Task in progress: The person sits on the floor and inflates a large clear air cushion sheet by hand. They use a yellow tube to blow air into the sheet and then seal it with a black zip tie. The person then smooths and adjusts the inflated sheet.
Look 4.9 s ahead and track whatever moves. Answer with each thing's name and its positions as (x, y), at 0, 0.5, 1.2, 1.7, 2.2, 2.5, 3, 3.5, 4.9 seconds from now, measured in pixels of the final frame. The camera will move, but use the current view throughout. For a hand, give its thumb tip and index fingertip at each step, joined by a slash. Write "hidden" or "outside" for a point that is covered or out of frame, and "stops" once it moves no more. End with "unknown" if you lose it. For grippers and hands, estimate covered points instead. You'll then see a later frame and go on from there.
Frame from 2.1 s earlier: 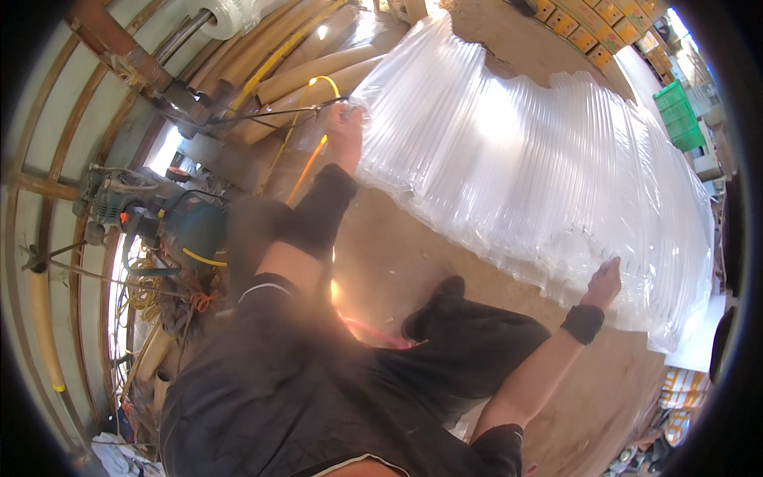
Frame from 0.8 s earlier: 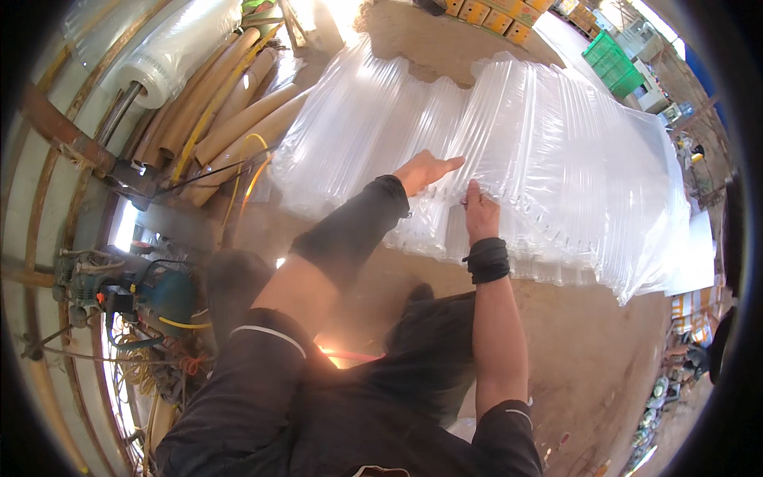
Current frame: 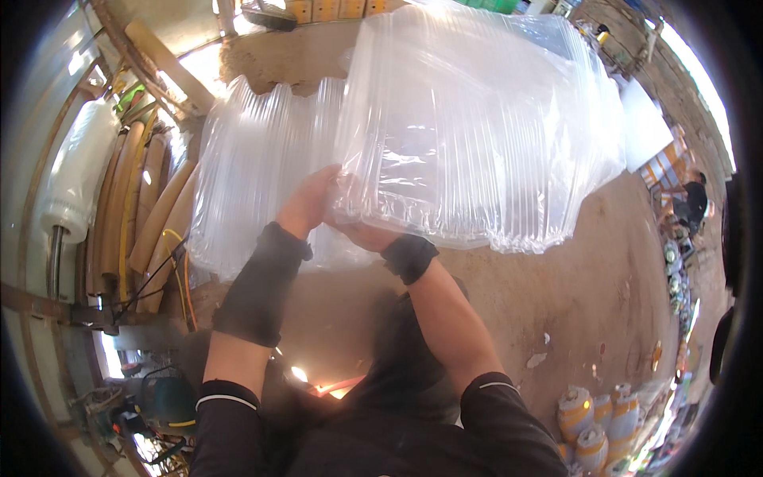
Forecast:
clear air cushion sheet: (459, 137) (425, 129) (373, 147) (319, 100) (392, 165) (392, 191) (387, 214) (359, 205) (349, 197)
left hand: (337, 166)/(352, 177) (227, 125)/(233, 134) (110, 228)/(117, 229) (165, 245)/(160, 240) (290, 219)/(291, 168) (313, 244)/(320, 211) (264, 254)/(261, 221) (248, 239)/(236, 220) (245, 240)/(208, 226)
right hand: (330, 221)/(335, 187) (514, 219)/(495, 199) (581, 221)/(562, 212) (538, 12)/outside (358, 207)/(360, 185) (414, 263)/(404, 233) (451, 281)/(440, 280) (447, 267)/(443, 285) (503, 238)/(498, 253)

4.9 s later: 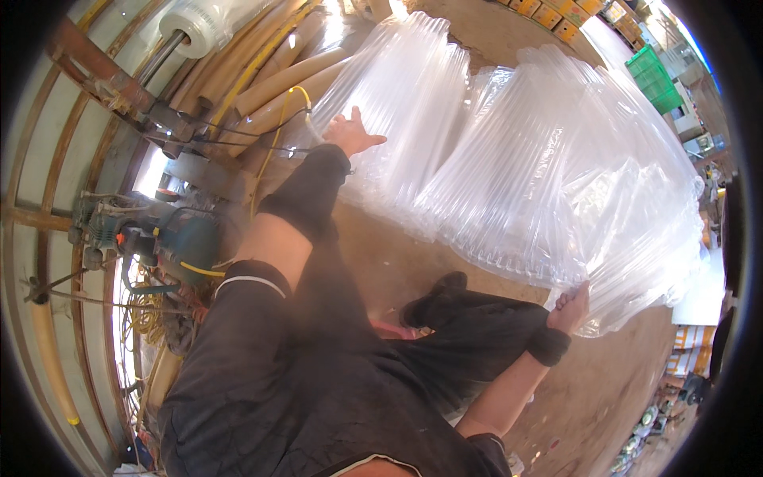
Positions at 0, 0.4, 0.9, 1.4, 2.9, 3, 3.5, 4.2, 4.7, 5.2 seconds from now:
clear air cushion sheet: (507, 167) (535, 176) (544, 189) (527, 174) (513, 176) (515, 177) (512, 176) (527, 172) stops
left hand: (383, 141)/(352, 109) (377, 143)/(353, 112) (373, 143)/(351, 111) (376, 151)/(357, 120) (398, 176)/(374, 137) (399, 177)/(372, 138) (400, 164)/(385, 149) (396, 163)/(378, 136) (392, 165)/(375, 136) (389, 155)/(375, 140)
right hand: (589, 282)/(579, 292) (584, 284)/(574, 291) (582, 281)/(569, 289) (586, 285)/(575, 289) (591, 286)/(580, 291) (592, 287)/(580, 291) (592, 287)/(581, 291) (593, 293)/(581, 297) (596, 302)/(584, 302) (597, 305)/(584, 304)

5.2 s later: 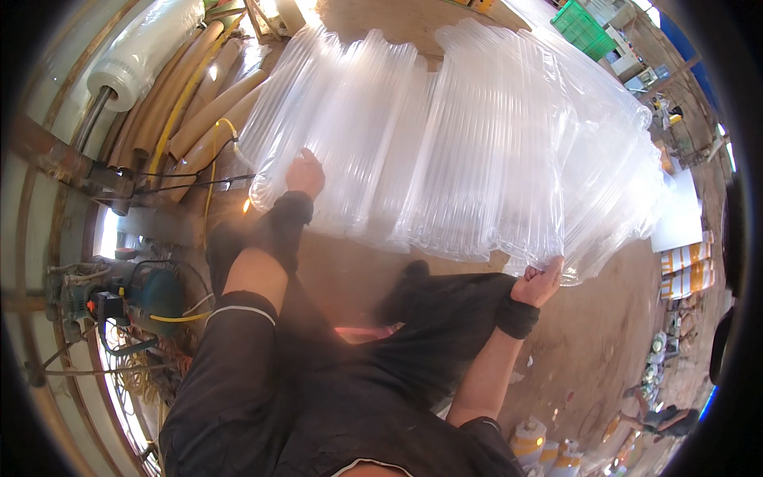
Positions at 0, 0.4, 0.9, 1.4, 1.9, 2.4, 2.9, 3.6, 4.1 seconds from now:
clear air cushion sheet: (459, 149) (454, 149) (464, 149) (464, 153) (451, 154) (446, 147) (526, 160) (537, 151) (484, 122)
left hand: (320, 164)/(303, 153) (319, 163)/(301, 156) (373, 172)/(357, 154) (439, 228)/(413, 203) (436, 208)/(415, 214) (403, 181)/(382, 189) (417, 135)/(405, 141) (431, 93)/(429, 90) (304, 93)/(325, 54)
right hand: (562, 259)/(549, 261) (562, 260)/(548, 267) (560, 262)/(545, 266) (560, 271)/(548, 265) (564, 276)/(546, 280) (548, 266)/(531, 274) (464, 231)/(454, 234) (543, 286)/(505, 239) (512, 284)/(478, 258)

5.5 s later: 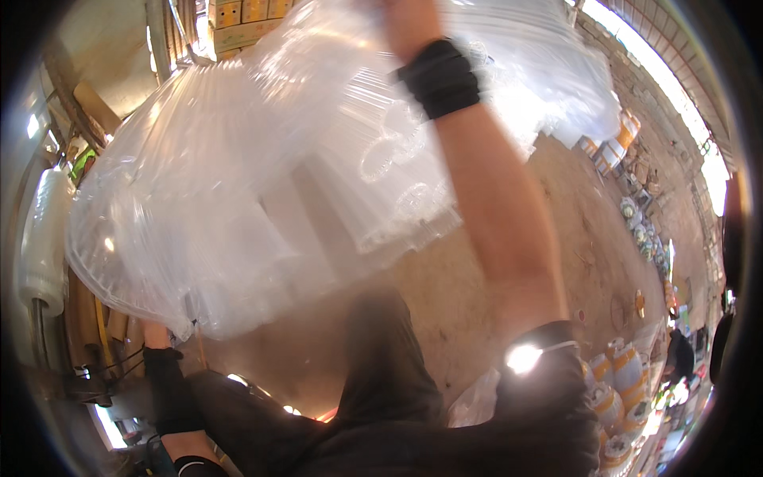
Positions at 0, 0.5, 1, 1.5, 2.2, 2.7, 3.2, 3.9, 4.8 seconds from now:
clear air cushion sheet: (310, 137) (286, 173) (310, 183) (328, 186) (327, 198) (321, 196) (293, 202) (304, 208) (342, 199)
left hand: (147, 287)/(155, 279) (144, 297)/(153, 290) (274, 267)/(271, 237) (154, 330)/(154, 324) (153, 337)/(154, 326) (157, 336)/(157, 323) (169, 326)/(167, 319) (229, 315)/(219, 293) (207, 308)/(195, 295)
right hand: outside (265, 260)/(266, 217) (219, 333)/(209, 315) (454, 147)/(437, 148) (437, 157)/(434, 165) (439, 143)/(440, 158) (428, 167)/(437, 180) (397, 200)/(399, 218) (388, 205)/(391, 218)

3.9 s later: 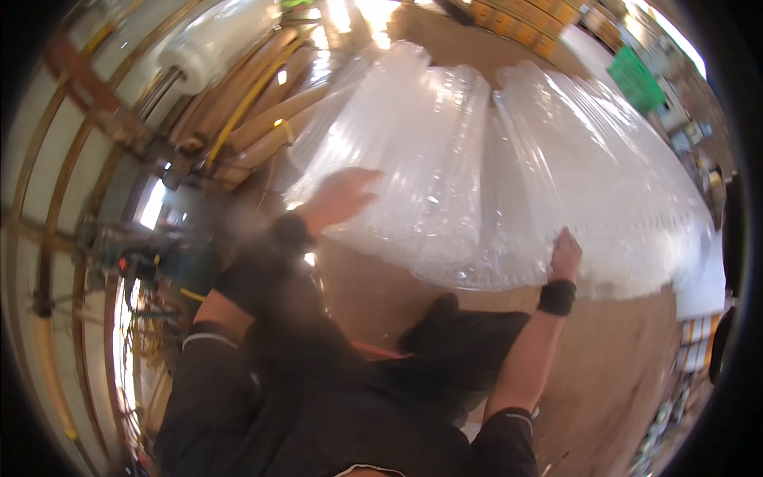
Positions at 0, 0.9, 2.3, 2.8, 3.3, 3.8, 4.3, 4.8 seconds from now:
clear air cushion sheet: (495, 173) (532, 191) (512, 183) (495, 174) (493, 173) (492, 167) (499, 169) (504, 177)
left hand: (374, 200)/(381, 176) (355, 180)/(351, 162) (358, 180)/(352, 164) (361, 177)/(352, 161) (353, 174)/(317, 143) (354, 171)/(331, 160) (368, 177)/(342, 162) (366, 177)/(342, 160)

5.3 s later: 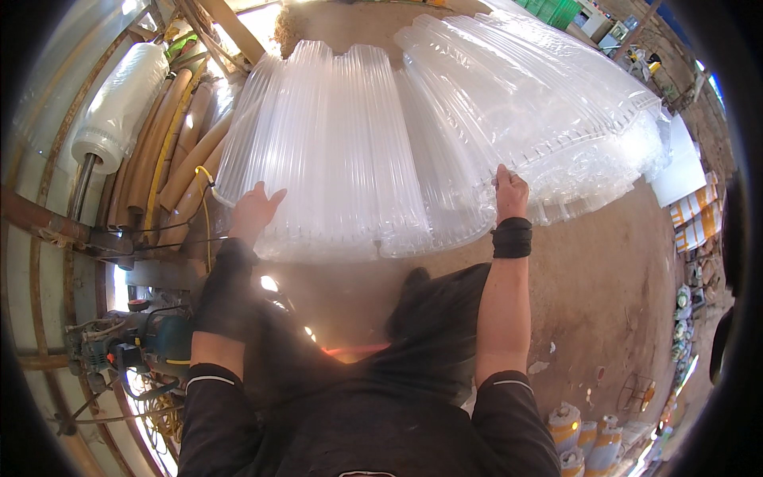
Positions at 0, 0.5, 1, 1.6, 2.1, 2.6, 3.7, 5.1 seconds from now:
clear air cushion sheet: (423, 143) (419, 142) (422, 142) (420, 140) (419, 141) (417, 141) (439, 140) (408, 135)
left hand: (283, 192)/(259, 185) (284, 192)/(259, 185) (283, 192)/(259, 185) (281, 192)/(257, 186) (288, 192)/(253, 175) (290, 194)/(252, 176) (279, 193)/(243, 181) (292, 178)/(286, 168)

